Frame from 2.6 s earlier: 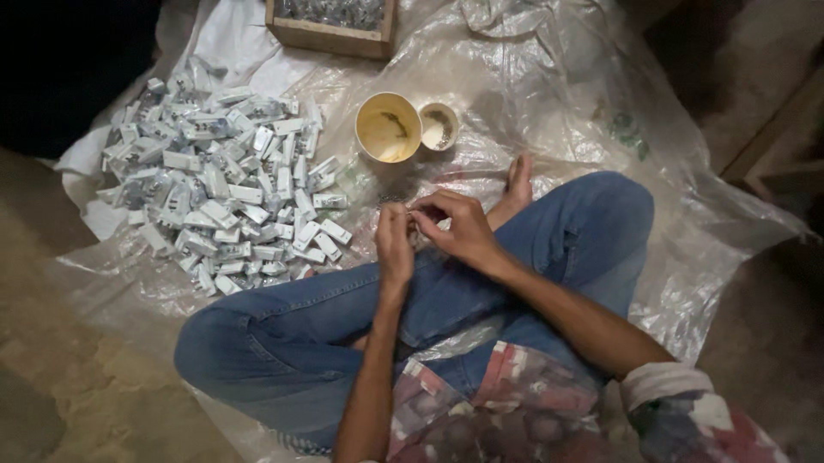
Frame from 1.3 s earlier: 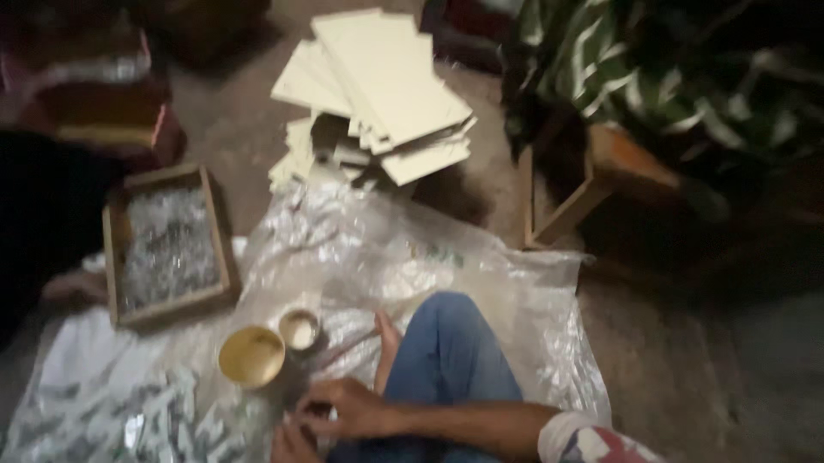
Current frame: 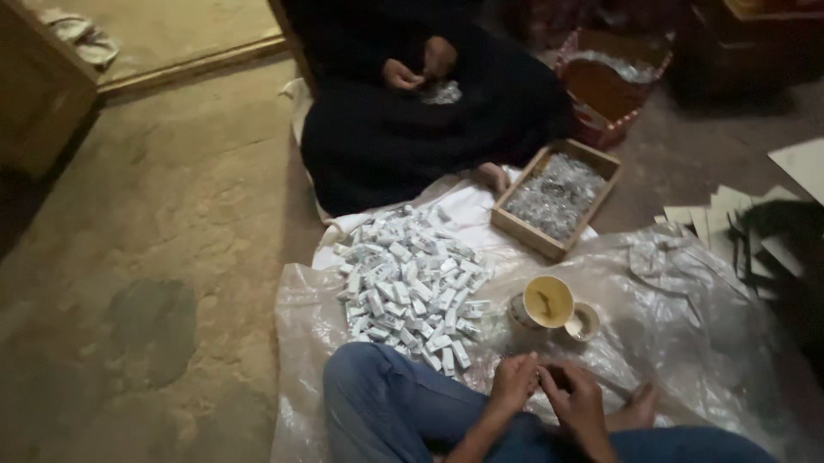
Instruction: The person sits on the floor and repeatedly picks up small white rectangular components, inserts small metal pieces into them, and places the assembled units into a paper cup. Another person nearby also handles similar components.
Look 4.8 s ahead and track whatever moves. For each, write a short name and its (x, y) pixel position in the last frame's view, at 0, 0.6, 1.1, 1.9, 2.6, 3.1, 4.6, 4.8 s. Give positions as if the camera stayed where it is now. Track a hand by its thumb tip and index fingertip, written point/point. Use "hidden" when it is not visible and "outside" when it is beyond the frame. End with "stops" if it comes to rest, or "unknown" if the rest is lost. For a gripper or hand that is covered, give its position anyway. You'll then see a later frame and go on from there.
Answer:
small metal terminal piece: hidden hidden hidden (523, 347) (546, 354) stops
left hand: (532, 353)/(534, 376) (544, 355)/(545, 376) (579, 304)/(571, 293) (532, 354)/(522, 352) (544, 355)/(544, 347) (541, 352)/(541, 352) stops
right hand: (553, 366)/(556, 357) (568, 369)/(573, 359) (608, 322)/(612, 319) (551, 363)/(550, 354) (555, 355)/(556, 344) (554, 351)/(556, 342) (549, 354)/(552, 346) (556, 349)/(554, 339)

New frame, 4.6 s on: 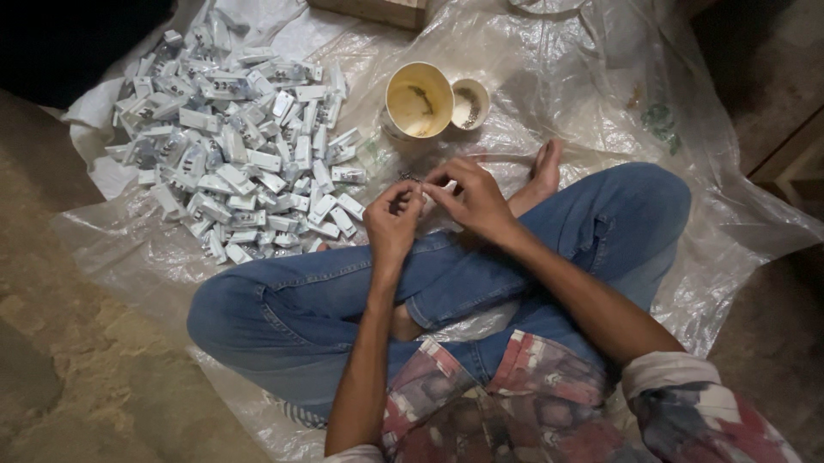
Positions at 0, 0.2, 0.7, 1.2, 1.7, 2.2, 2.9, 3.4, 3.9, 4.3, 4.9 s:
small metal terminal piece: (421, 186) (423, 183) (420, 184) (421, 183) (419, 186) (420, 186) (411, 193) (400, 177) (405, 188) stops
left hand: (418, 191)/(419, 187) (418, 193)/(418, 183) (416, 192)/(419, 186) (415, 191)/(416, 186) (415, 192)/(417, 184) (412, 190)/(414, 184) (405, 187)/(411, 193) (397, 177)/(403, 187) (399, 183)/(404, 191) (391, 182)/(392, 190) (393, 186)/(394, 185)
right hand: (428, 191)/(429, 179) (433, 184)/(428, 172) (427, 187)/(429, 176) (429, 183)/(430, 173) (427, 187)/(426, 177) (431, 184)/(426, 177) (418, 197)/(413, 183) (421, 200)/(416, 186) (409, 198)/(406, 183) (409, 206)/(405, 190) (405, 197)/(405, 182)

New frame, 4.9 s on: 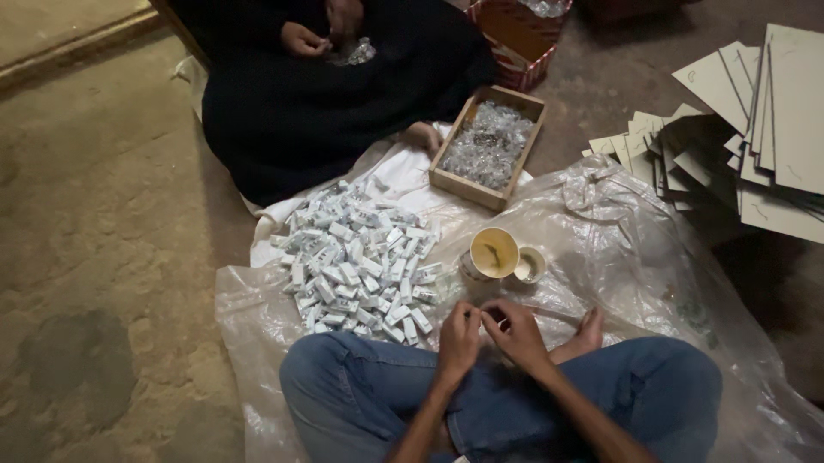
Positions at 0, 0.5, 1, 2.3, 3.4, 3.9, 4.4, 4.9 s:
left hand: (474, 309)/(474, 311) (475, 303)/(478, 320) (502, 264)/(498, 258) (486, 322)/(476, 320) (492, 309)/(491, 300) (485, 305)/(484, 298) stops
right hand: (482, 320)/(484, 310) (486, 303)/(488, 295) (556, 272)/(561, 265) (501, 329)/(507, 323) (498, 311)/(495, 308) stops

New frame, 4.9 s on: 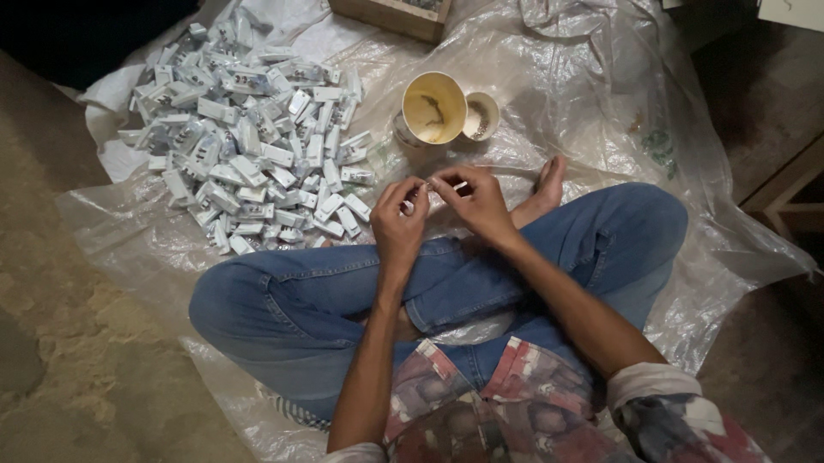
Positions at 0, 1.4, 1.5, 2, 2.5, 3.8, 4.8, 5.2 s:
small metal terminal piece: (427, 181) (427, 184) (427, 184) (426, 188) (425, 191) (423, 106) hidden hidden
left hand: (423, 188)/(420, 179) (422, 187)/(419, 179) (422, 187)/(419, 179) (422, 188)/(422, 186) (418, 188)/(421, 193) (402, 190)/(418, 207) (367, 187)/(390, 197) (347, 194)/(372, 205)
right hand: (435, 187)/(433, 178) (440, 186)/(433, 180) (442, 183)/(437, 170) (434, 190)/(432, 180) (433, 193)/(431, 186) (436, 117)/(435, 107) (466, 145)/(467, 135) (435, 201)/(430, 192)

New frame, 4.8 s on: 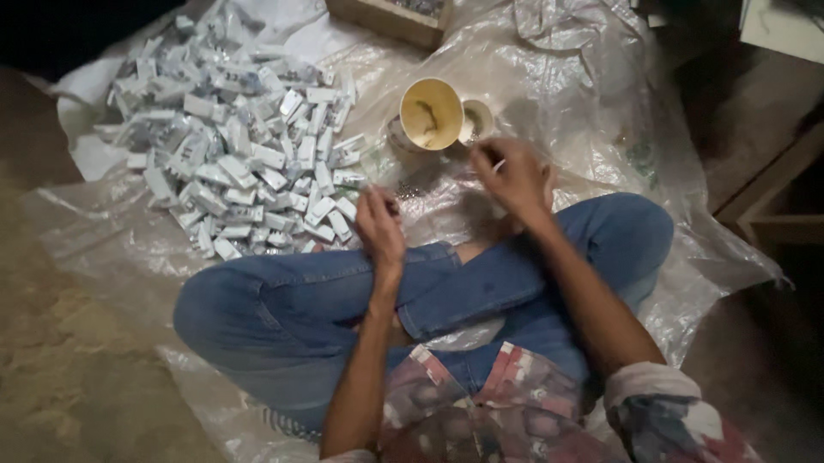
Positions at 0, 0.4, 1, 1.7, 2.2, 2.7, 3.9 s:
left hand: (367, 189)/(388, 200) (346, 195)/(370, 207) (418, 206)/(411, 199) (422, 197)/(421, 191) (423, 200)/(422, 192) stops
right hand: (465, 151)/(465, 141) (431, 206)/(427, 196) (436, 198)/(437, 190) (439, 196)/(434, 192) (438, 201)/(427, 200) (438, 202)/(430, 201) (440, 200)/(434, 191)

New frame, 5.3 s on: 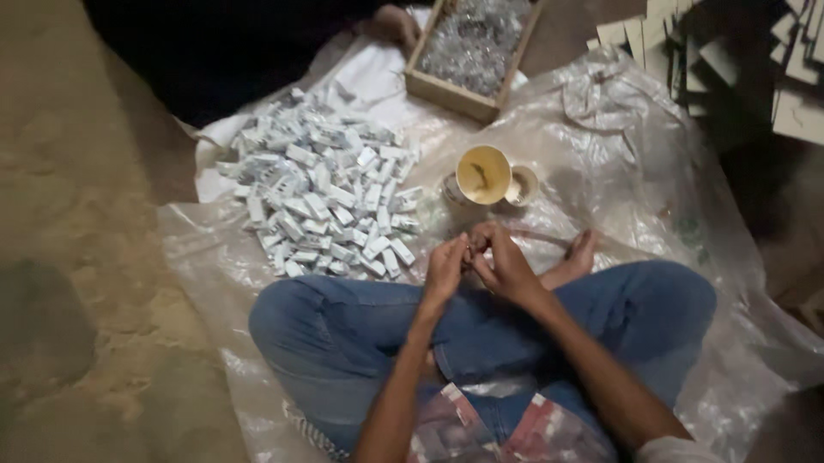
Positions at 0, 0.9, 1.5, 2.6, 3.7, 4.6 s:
left hand: (463, 236)/(467, 256) (454, 235)/(458, 239) (457, 227)/(464, 245) (455, 228)/(459, 244) stops

